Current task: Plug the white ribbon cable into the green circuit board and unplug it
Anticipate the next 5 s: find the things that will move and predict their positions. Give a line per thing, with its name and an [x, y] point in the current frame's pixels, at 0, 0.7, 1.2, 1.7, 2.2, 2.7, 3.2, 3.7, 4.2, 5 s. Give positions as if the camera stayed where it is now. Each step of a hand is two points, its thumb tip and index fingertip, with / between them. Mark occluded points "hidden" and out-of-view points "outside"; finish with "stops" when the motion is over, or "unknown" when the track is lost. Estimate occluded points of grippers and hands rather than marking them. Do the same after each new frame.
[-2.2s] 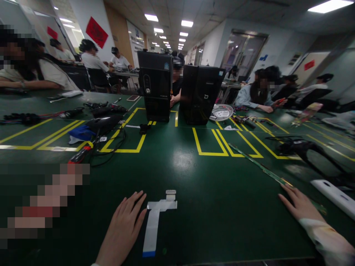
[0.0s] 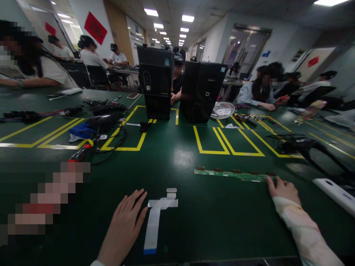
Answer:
long green circuit board: [234, 175] [169, 168] [167, 168] [162, 171] stops
white ribbon cable: [155, 215] [155, 215] [155, 215] [155, 215] [155, 215] [157, 212] [160, 209] [165, 201] [166, 199] [167, 199]
left hand: [146, 209]/[146, 193] [146, 209]/[147, 193] [146, 208]/[147, 193] [146, 208]/[147, 193] [149, 211]/[152, 196] [169, 218]/[172, 202] [176, 211]/[180, 196] [181, 203]/[183, 189] [184, 201]/[183, 187] [179, 195]/[183, 185]
right hand: [269, 177]/[277, 179] [205, 183]/[208, 171] [196, 182]/[193, 170] [187, 192]/[186, 175] [192, 187]/[188, 176] [190, 187]/[186, 176] stops

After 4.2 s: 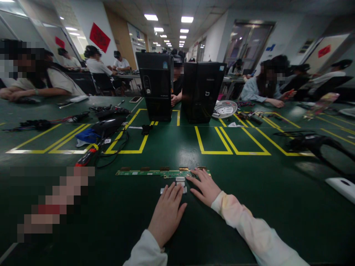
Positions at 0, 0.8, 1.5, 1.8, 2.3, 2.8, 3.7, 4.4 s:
left hand: [185, 203]/[185, 188] [180, 197]/[185, 186] [178, 194]/[183, 184] [165, 201]/[169, 187] [162, 214]/[168, 199] [182, 206]/[185, 191] [181, 206]/[185, 189] [142, 206]/[144, 190]
right hand: [192, 190]/[187, 178] [193, 190]/[187, 178] [193, 190]/[187, 178] [192, 191]/[187, 178] [194, 193]/[187, 180] [194, 194]/[188, 180] [193, 194]/[187, 180] [189, 198]/[181, 185]

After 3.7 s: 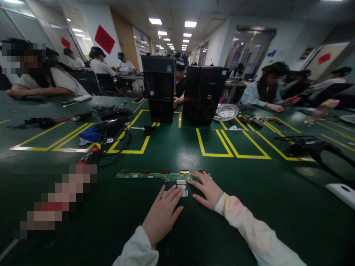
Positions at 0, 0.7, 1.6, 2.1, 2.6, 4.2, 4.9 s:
long green circuit board: [163, 177] [162, 177] [200, 183] [276, 195] hidden [303, 187] [303, 187]
white ribbon cable: [168, 205] [168, 205] [205, 209] [266, 206] hidden [278, 188] [165, 213]
left hand: [181, 207]/[185, 190] [143, 206]/[145, 191] [138, 210]/[151, 196] [134, 212]/[148, 197] [136, 211]/[147, 198] [141, 211]/[151, 200] [141, 211]/[152, 201]
right hand: [194, 196]/[188, 182] [189, 200]/[182, 187] [225, 218]/[217, 195] [290, 228]/[282, 210] unknown

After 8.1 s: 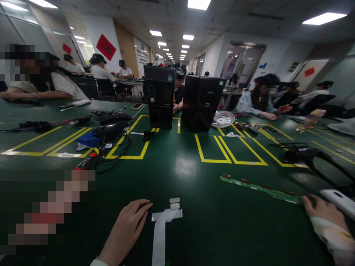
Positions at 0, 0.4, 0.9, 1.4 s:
long green circuit board: [264, 190] [221, 185] [178, 188] [165, 187]
right hand: [305, 191]/[310, 195] [255, 181]/[258, 178] [214, 184]/[219, 176] [202, 189]/[206, 179]

